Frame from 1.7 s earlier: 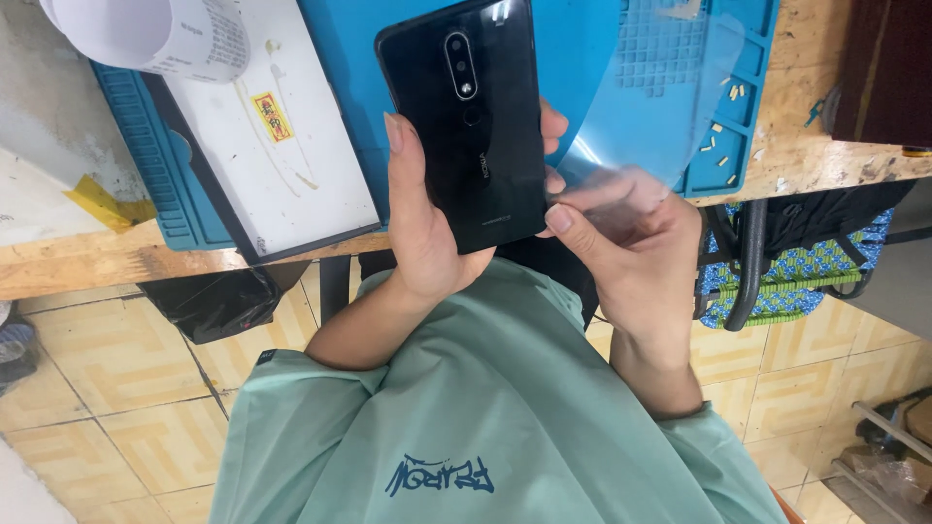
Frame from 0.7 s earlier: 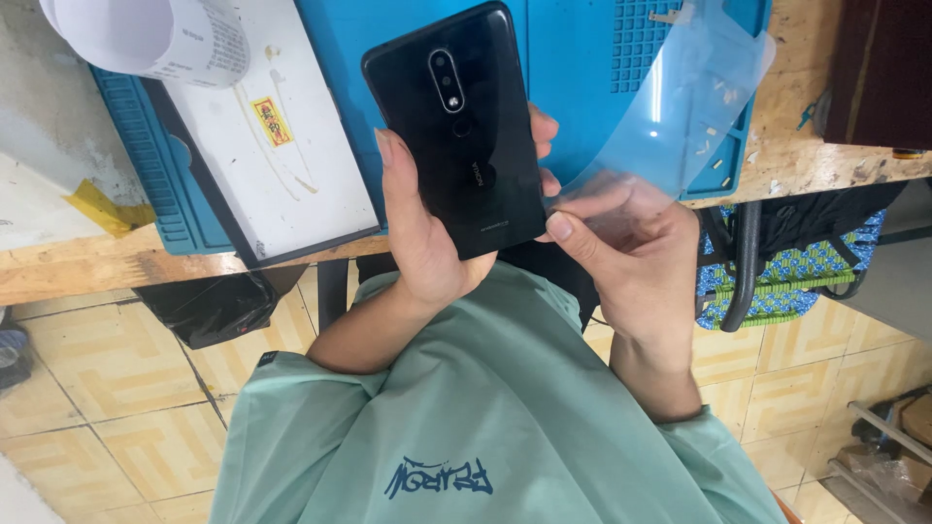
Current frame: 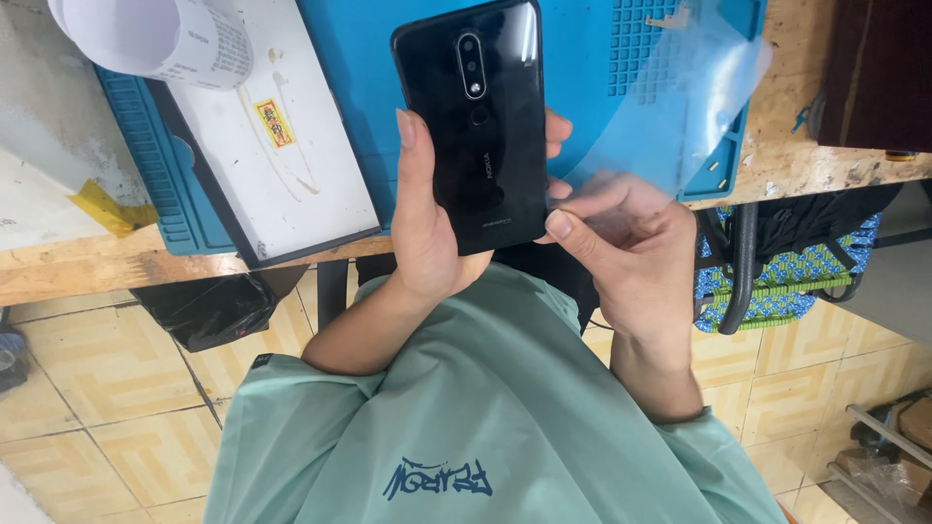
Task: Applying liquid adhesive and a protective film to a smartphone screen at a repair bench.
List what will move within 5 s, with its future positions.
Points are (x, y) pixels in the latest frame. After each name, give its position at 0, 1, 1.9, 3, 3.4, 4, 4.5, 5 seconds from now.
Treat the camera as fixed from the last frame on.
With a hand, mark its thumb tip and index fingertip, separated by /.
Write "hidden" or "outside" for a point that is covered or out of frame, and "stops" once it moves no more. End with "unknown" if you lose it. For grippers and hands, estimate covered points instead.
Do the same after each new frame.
clear plastic film: (673, 116) (678, 117) (692, 118) (694, 111) (686, 111) (682, 114) stops
left hand: (400, 121)/(539, 108) (393, 130)/(530, 106) (389, 131)/(521, 95) (406, 110)/(532, 95) (399, 118)/(527, 98) (394, 119)/(520, 88) stops
right hand: (548, 217)/(562, 218) (546, 216)/(561, 223) (551, 217)/(562, 223) (548, 198)/(562, 200) (550, 204)/(564, 206) (555, 204)/(571, 199) (549, 210)/(564, 203) (552, 212)/(566, 204)

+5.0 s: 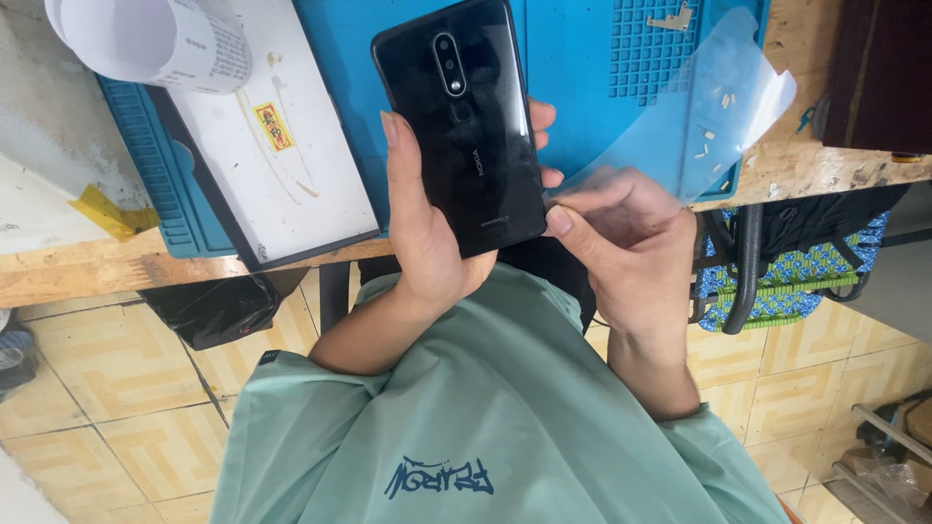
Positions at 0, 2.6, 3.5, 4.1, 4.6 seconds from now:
black Nokia smartphone: (466, 127) (505, 119) (506, 126) stops
clear plastic film: (687, 122) (613, 7) stops
needle-tip squeeze bottle with yellow label: hidden hidden (665, 211) outside hidden
left hand: (390, 125)/(514, 87) (480, 156)/(531, 80) (476, 152)/(519, 89) (471, 152)/(523, 91) (504, 175)/(526, 90)

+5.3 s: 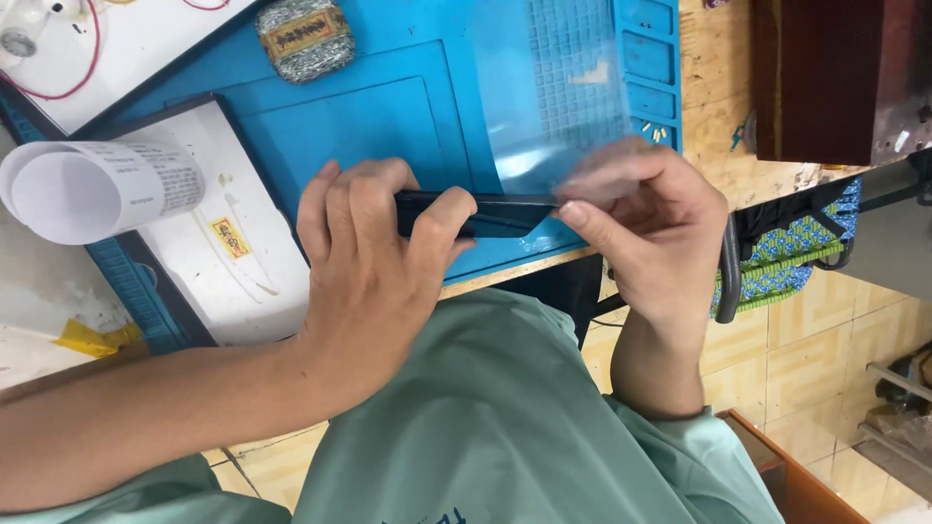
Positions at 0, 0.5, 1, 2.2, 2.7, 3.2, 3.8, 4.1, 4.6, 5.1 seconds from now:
clear plastic film: (553, 102) (556, 105) (592, 113) (596, 142) (609, 146) (615, 147) (622, 148) (623, 149) (624, 149) (599, 145)
left hand: (480, 219)/(450, 202) (493, 224)/(464, 169) (491, 207)/(470, 166) (529, 200)/(517, 217) (535, 202)/(520, 217) (539, 204)/(521, 214) (540, 202)/(522, 214) (542, 202)/(522, 214) (540, 203)/(525, 216) (529, 199)/(518, 218)
right hand: (564, 204)/(583, 190) (560, 199)/(596, 176) (559, 203)/(584, 174) (557, 214)/(579, 203) (562, 216)/(584, 206) (560, 217)/(582, 211) (560, 217)/(585, 210) (561, 219)/(586, 211) (559, 218)/(584, 213) (551, 217)/(602, 192)

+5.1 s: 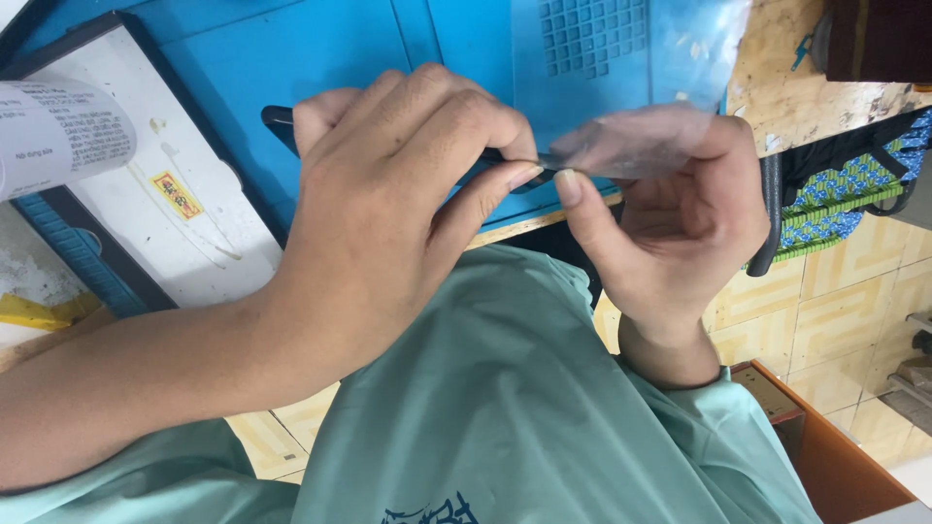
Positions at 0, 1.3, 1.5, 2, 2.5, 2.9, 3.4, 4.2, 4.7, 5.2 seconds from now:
clear plastic film: (626, 73) (663, 76) (678, 76) (633, 67) (599, 71) (616, 75) (662, 71) (695, 73) (693, 73) (679, 66)
left hand: (529, 148)/(516, 173) (548, 154)/(533, 167) (548, 156)/(533, 167) (536, 154)/(515, 158) (545, 168)/(511, 75) (534, 156)/(502, 136) (546, 143)/(524, 157) stops
right hand: (561, 170)/(627, 136) (576, 168)/(628, 160) (577, 168)/(624, 162) (570, 150)/(639, 119) (566, 142)/(607, 123) (565, 138)/(605, 118) (567, 147)/(604, 121) (575, 153)/(619, 126) (576, 152)/(619, 128) (573, 150)/(616, 118)

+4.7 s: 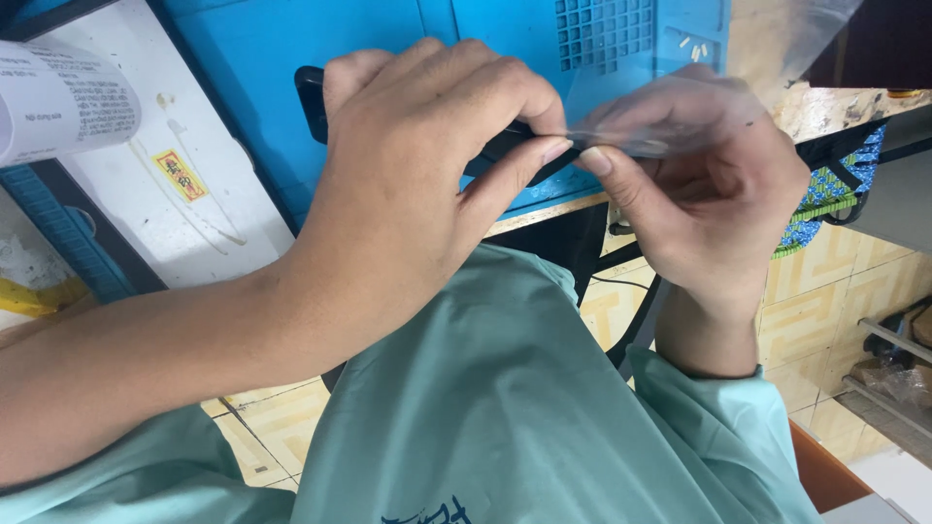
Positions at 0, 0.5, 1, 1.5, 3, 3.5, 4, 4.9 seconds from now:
black Nokia smartphone: (441, 128) (441, 126) (441, 125) (441, 128) (442, 141) (431, 143) (419, 122) (433, 98)
clear plastic film: (702, 70) (685, 65) (685, 63) (686, 67) (666, 50) outside stops
left hand: (561, 129)/(543, 153) (563, 132)/(542, 151) (556, 130)/(537, 150) (557, 134)/(541, 151) (567, 154)/(542, 165) (549, 150)/(531, 152) (513, 140)/(506, 116) (490, 159)/(515, 85)
right hand: (586, 145)/(627, 123) (581, 144)/(623, 113) (579, 141)/(624, 113) (579, 145)/(616, 122) (617, 208)/outside unknown

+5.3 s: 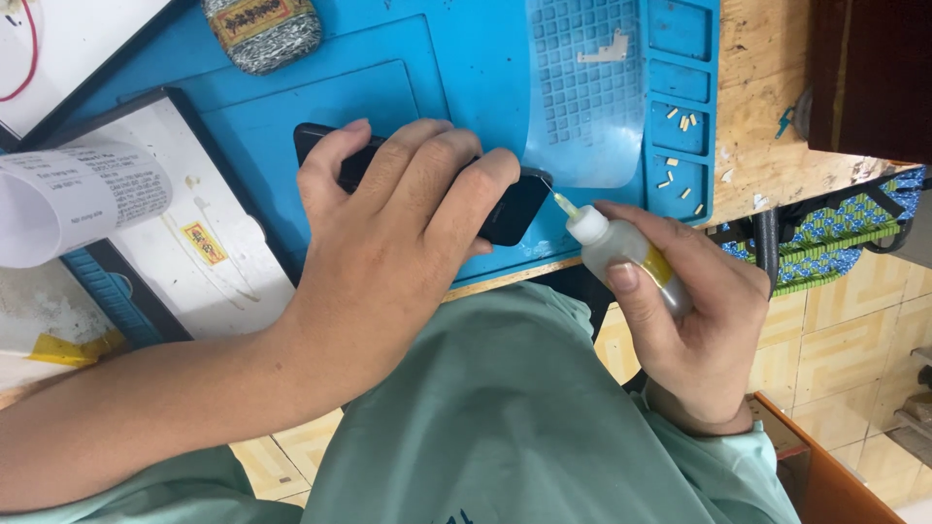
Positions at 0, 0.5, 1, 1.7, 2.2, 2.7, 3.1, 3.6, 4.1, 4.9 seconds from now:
black Nokia smartphone: (425, 183) (422, 195) (418, 200) (411, 210) (416, 206) (418, 206) (429, 204) stops
clear plastic film: (587, 87) (587, 87) (587, 87) (553, 136) (662, 99) (589, 114) (635, 116) (676, 115) (709, 115) (723, 155)
needle-tip squeeze bottle with yellow label: (632, 262) (835, 81) hidden hidden hidden hidden hidden hidden hidden hidden
left hand: (459, 203)/(497, 171) (489, 231)/(481, 163) (479, 239)/(445, 176) (490, 221)/(449, 185) (473, 191)/(455, 181) (460, 192)/(454, 176) (443, 190)/(453, 169) (459, 191)/(453, 164) (439, 175)/(451, 168) (430, 186)/(450, 172)
right hand: (615, 260)/(608, 216) (762, 85)/(917, 13) outside (552, 251)/(575, 223) (532, 215)/(620, 185) (521, 216)/(633, 102) (531, 199)/(641, 94) (537, 195)/(649, 107) (544, 194)/(666, 117) (554, 194)/(672, 137)

